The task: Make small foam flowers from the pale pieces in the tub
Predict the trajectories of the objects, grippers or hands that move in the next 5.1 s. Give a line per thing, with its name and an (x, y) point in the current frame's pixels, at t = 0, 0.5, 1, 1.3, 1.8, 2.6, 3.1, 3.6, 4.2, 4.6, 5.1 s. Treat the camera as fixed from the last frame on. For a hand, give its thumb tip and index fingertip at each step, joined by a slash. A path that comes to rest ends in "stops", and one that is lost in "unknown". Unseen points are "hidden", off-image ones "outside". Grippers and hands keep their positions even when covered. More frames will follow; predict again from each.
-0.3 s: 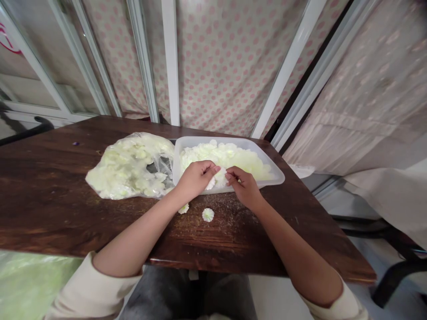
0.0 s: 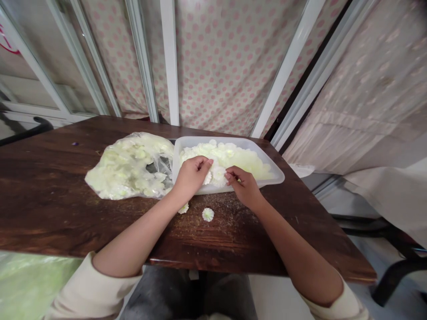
left hand: (212, 161)/(208, 172) (221, 168)/(217, 174) (209, 159)/(210, 163) (222, 168)/(221, 172) (211, 159)/(209, 164) (225, 173)/(225, 167) (221, 171)/(222, 162) (219, 171)/(219, 161) (222, 170)/(220, 160) (219, 168)/(216, 156) (218, 169)/(219, 173)
right hand: (226, 175)/(225, 178) (225, 175)/(223, 179) (226, 175)/(224, 179) (225, 175)/(224, 179) (232, 169)/(229, 169) (218, 179)/(222, 176) (219, 178)/(223, 179) (223, 176)/(224, 178) (224, 174)/(224, 176) (230, 170)/(232, 173) (225, 175)/(223, 174)

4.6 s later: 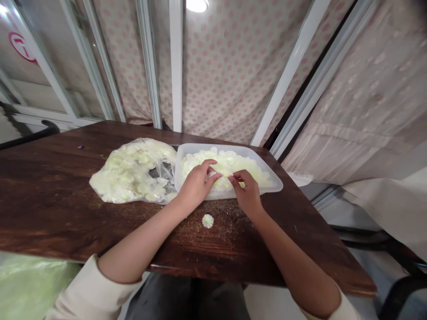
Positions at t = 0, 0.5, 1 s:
left hand: (220, 175)/(218, 163) (220, 176)/(220, 180) (210, 165)/(210, 165)

